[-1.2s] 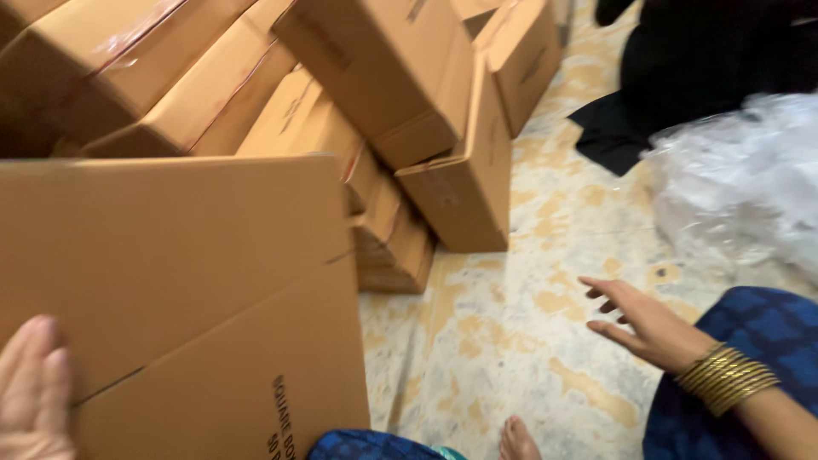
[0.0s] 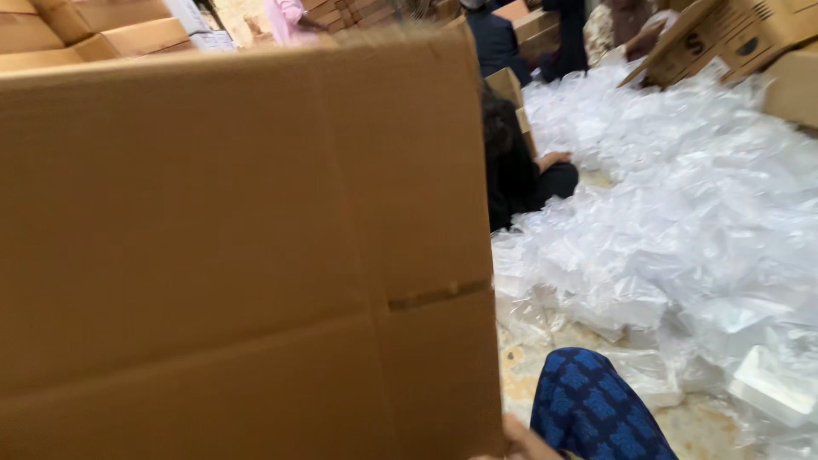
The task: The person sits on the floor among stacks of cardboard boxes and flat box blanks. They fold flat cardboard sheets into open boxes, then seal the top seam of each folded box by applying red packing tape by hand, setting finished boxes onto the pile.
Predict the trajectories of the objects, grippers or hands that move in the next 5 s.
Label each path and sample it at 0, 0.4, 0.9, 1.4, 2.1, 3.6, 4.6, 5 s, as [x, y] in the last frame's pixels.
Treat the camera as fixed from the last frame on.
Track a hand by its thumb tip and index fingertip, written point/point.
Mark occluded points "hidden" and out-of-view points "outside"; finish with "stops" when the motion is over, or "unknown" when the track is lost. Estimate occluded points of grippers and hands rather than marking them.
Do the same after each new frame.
brown cardboard box blank: [249, 262] [384, 322] [385, 319] [388, 354] [402, 354] [450, 377] [456, 390] [420, 388]
right hand: [473, 448]/[464, 397] [486, 441]/[486, 402] [477, 443]/[483, 432] [390, 415]/[418, 390] [400, 378]/[422, 348] [488, 318]/[470, 280] [492, 300]/[485, 277] [511, 270]/[472, 245]

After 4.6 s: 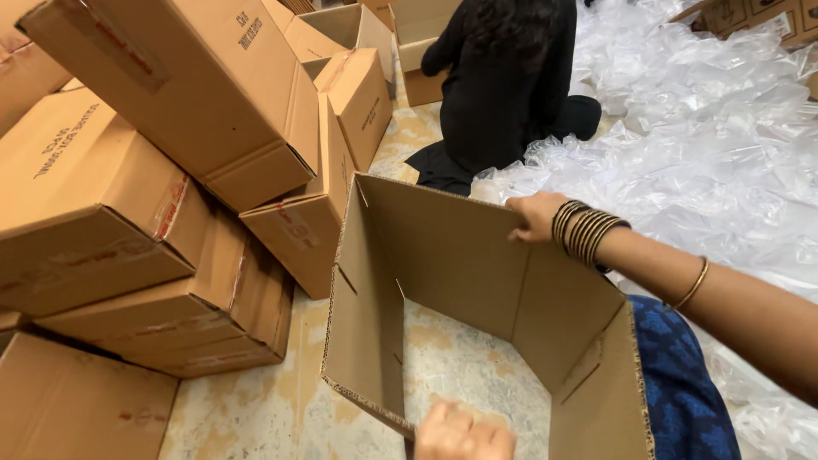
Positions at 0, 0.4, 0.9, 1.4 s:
brown cardboard box blank: [479, 326] [438, 318] [451, 325] [411, 341]
left hand: [527, 437]/[488, 414] [414, 380]/[396, 400] [435, 415]/[417, 430] outside/[438, 458]
right hand: [519, 235]/[513, 209] [545, 207]/[509, 170] [507, 194]/[498, 176] [336, 210]/[303, 199]

